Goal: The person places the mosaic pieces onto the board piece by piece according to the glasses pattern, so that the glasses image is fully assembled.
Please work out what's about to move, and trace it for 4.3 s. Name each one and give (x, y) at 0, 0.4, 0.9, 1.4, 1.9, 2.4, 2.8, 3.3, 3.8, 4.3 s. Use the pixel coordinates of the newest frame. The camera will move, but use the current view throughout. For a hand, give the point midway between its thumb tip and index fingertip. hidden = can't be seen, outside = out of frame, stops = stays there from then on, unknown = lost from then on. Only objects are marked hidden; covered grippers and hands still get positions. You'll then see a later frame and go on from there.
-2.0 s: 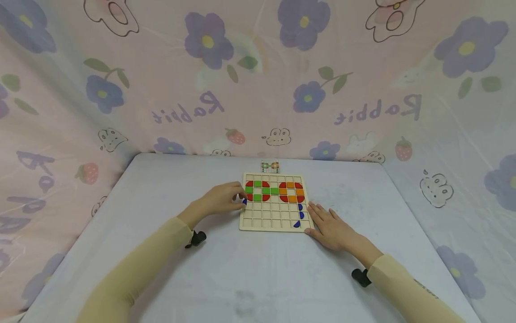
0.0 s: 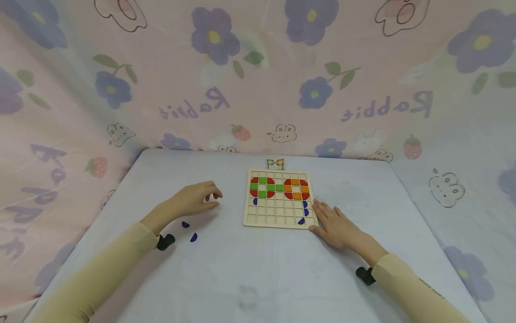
blue semicircle mosaic piece: (185, 224) (185, 224) (185, 223) (188, 222) (188, 221) (206, 214) (232, 205) (251, 204) stops
left hand: (220, 203) (188, 219) (185, 227) (188, 226) (189, 225) (208, 218) (235, 209) (255, 209) stops

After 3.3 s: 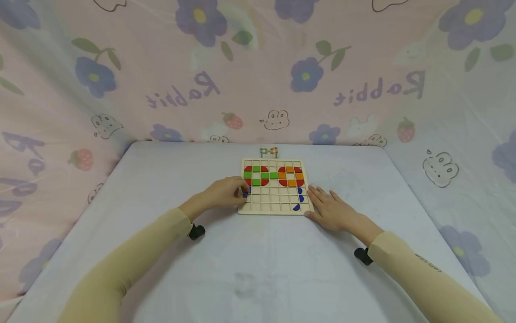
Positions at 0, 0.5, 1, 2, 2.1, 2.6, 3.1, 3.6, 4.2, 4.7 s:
blue semicircle mosaic piece: (186, 228) (186, 228) (186, 228) (186, 228) (186, 228) (187, 227) (189, 225) (213, 212) (246, 205) hidden
left hand: (249, 199) (253, 200) (253, 199) (200, 217) (195, 221) (189, 231) (191, 230) (218, 216) (250, 210) unknown

